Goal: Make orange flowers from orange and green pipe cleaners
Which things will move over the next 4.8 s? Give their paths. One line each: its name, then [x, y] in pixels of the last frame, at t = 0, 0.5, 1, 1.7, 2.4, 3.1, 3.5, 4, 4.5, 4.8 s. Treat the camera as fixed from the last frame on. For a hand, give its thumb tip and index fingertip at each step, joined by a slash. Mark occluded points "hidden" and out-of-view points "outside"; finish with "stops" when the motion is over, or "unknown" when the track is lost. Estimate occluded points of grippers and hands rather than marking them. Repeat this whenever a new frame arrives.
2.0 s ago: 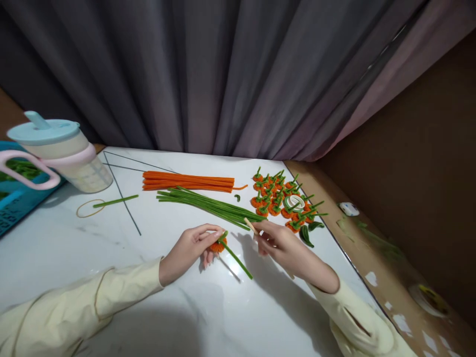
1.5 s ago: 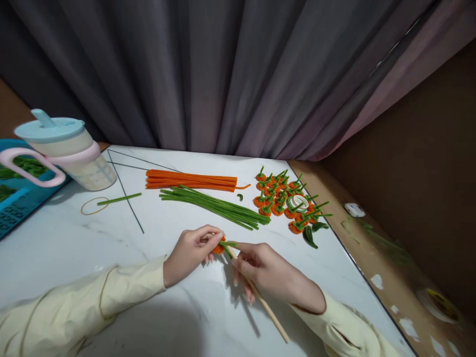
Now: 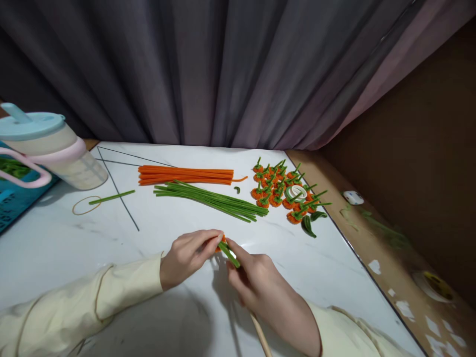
thin wooden stick: [254, 318] [278, 339] [275, 331] [271, 313] [257, 299] [258, 303] [274, 283] [278, 284] [277, 298] [289, 303]
left hand: [216, 239]/[223, 236] [217, 241]/[225, 237] [217, 244]/[227, 238] [215, 238]/[222, 234] [217, 242]/[228, 234] [218, 241]/[225, 237] [218, 240]/[227, 237] [221, 258]/[235, 235] [224, 244]/[229, 232] [225, 234]/[225, 237]
right hand: [233, 267]/[219, 243] [229, 265]/[216, 255] [228, 260]/[219, 267] [231, 258]/[215, 254] [226, 254]/[215, 257] [227, 257]/[217, 261] [234, 257]/[223, 260] [238, 253]/[220, 250] [239, 258]/[228, 260] [238, 259]/[227, 262]

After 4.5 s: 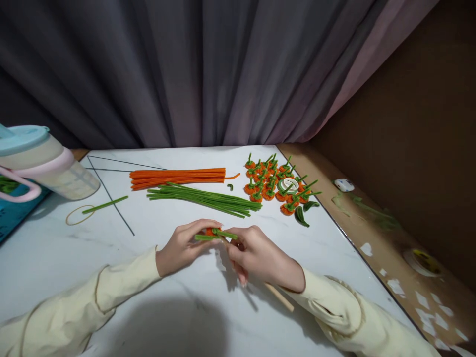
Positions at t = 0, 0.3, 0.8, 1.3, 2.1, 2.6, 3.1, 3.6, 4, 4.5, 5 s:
orange pipe cleaner flower with green stem: [213, 234] [214, 235] [212, 234] [222, 242] [222, 250] [221, 252] [217, 244] [222, 239] [222, 241] [224, 245] [222, 235]
thin wooden stick: [269, 287] [281, 290] [233, 232] [250, 219] stops
left hand: [217, 240]/[222, 229] [218, 230]/[218, 234] [215, 225]/[216, 230] [219, 247]/[225, 248] [224, 243]/[226, 244] [230, 239]/[221, 248] [221, 232]/[221, 241] [215, 246]/[226, 241] [212, 255]/[232, 248] [220, 241]/[223, 241] [223, 232]/[223, 246]
right hand: [232, 252]/[221, 255] [232, 253]/[222, 257] [240, 234]/[236, 236] [226, 244]/[226, 254] [231, 247]/[231, 254] [238, 259]/[228, 260] [243, 242]/[232, 247] [230, 235]/[227, 246] [223, 237]/[223, 245] [229, 241]/[232, 253] [230, 230]/[230, 245]

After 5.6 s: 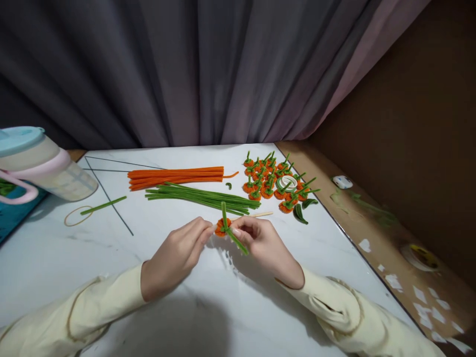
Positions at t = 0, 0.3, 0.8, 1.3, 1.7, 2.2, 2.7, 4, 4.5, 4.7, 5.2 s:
orange pipe cleaner flower with green stem: [222, 228] [221, 224] [222, 222] [221, 228] [221, 229] [220, 239] [220, 239] [218, 254] [222, 252] stops
left hand: [209, 228]/[212, 238] [211, 231]/[214, 234] [216, 230]/[223, 222] [213, 239]/[217, 245] [213, 236]/[220, 241] [217, 238]/[211, 255] [220, 234]/[211, 253] [224, 243]/[212, 258] [226, 242]/[217, 258] [225, 247]/[215, 259] [223, 245]/[214, 257]
right hand: [232, 229]/[233, 238] [227, 227]/[228, 235] [230, 226]/[226, 234] [232, 232]/[225, 240] [230, 232]/[223, 240] [239, 248]/[237, 255] [230, 247]/[232, 251] [227, 249]/[229, 253] [225, 254]/[229, 251] [225, 252]/[228, 247] [225, 254]/[233, 259]

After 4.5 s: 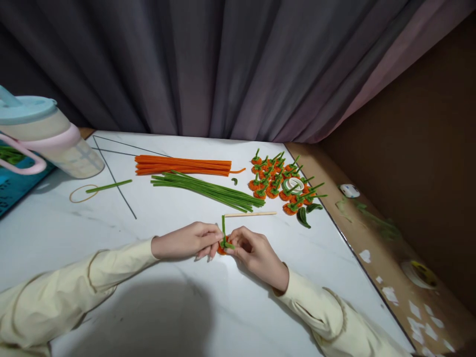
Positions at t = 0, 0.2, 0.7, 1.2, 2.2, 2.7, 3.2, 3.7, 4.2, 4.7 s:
left hand: [229, 236]/[218, 250] [227, 241]/[216, 251] [225, 238]/[215, 249] [225, 245]/[215, 253] [227, 227]/[229, 222] [232, 236]/[233, 235] [230, 240]/[231, 237] [225, 254]/[234, 245] [225, 251]/[229, 246] [230, 248]/[226, 241]
right hand: [226, 248]/[230, 245] [226, 246]/[230, 241] [226, 248]/[233, 254] [228, 254]/[229, 256] [232, 243]/[234, 250] [244, 235]/[229, 229] [245, 236]/[234, 238] [242, 243]/[235, 245] [244, 243]/[234, 246] [238, 239]/[238, 248]

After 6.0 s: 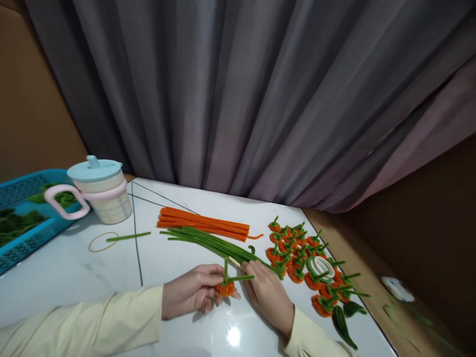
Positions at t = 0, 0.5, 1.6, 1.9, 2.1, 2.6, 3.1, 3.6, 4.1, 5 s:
thin wooden stick: [238, 264] [237, 264] [253, 276] [242, 296] hidden hidden hidden hidden hidden hidden
left hand: [229, 277]/[227, 279] [228, 277]/[225, 278] [232, 282]/[225, 284] [232, 286]/[227, 285] [233, 291]/[225, 286] [230, 290]/[223, 287] [224, 298]/[226, 293] stops
right hand: [248, 274]/[239, 269] [247, 271]/[240, 272] [256, 276]/[254, 278] [256, 302]/[241, 278] [257, 301]/[236, 277] [249, 303]/[233, 288] [246, 308]/[226, 294] [246, 312]/[223, 292] [244, 313]/[223, 284] [241, 308]/[221, 299]

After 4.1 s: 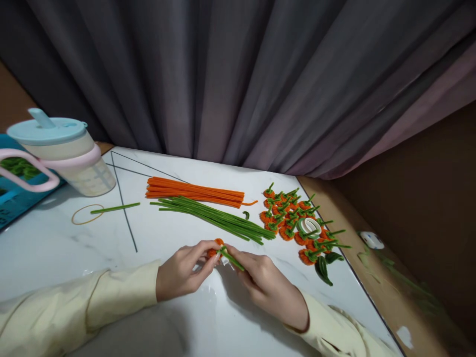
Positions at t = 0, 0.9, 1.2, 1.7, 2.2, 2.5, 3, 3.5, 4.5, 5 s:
orange pipe cleaner flower with green stem: [218, 248] [220, 250] [222, 251] [221, 251] [222, 251] [222, 251] [221, 252] [222, 255] [223, 259] [224, 277]
thin wooden stick: hidden hidden hidden [298, 314] [297, 316] [292, 319] [287, 317] [287, 320] [272, 325] [266, 274]
left hand: [216, 258]/[222, 250] [217, 259]/[224, 252] [217, 262]/[225, 256] [218, 264]/[224, 255] [225, 269]/[227, 252] [227, 269]/[227, 252] [221, 262]/[224, 253] [223, 267]/[228, 254] [220, 269]/[229, 263] [225, 270]/[228, 271]
right hand: [239, 269]/[219, 246] [237, 265]/[217, 259] [238, 268]/[224, 271] [232, 261]/[228, 269] [232, 258]/[232, 269] [230, 257]/[232, 270] [229, 260]/[232, 271] [230, 263]/[231, 274] [238, 282]/[237, 284] [248, 283]/[243, 280]

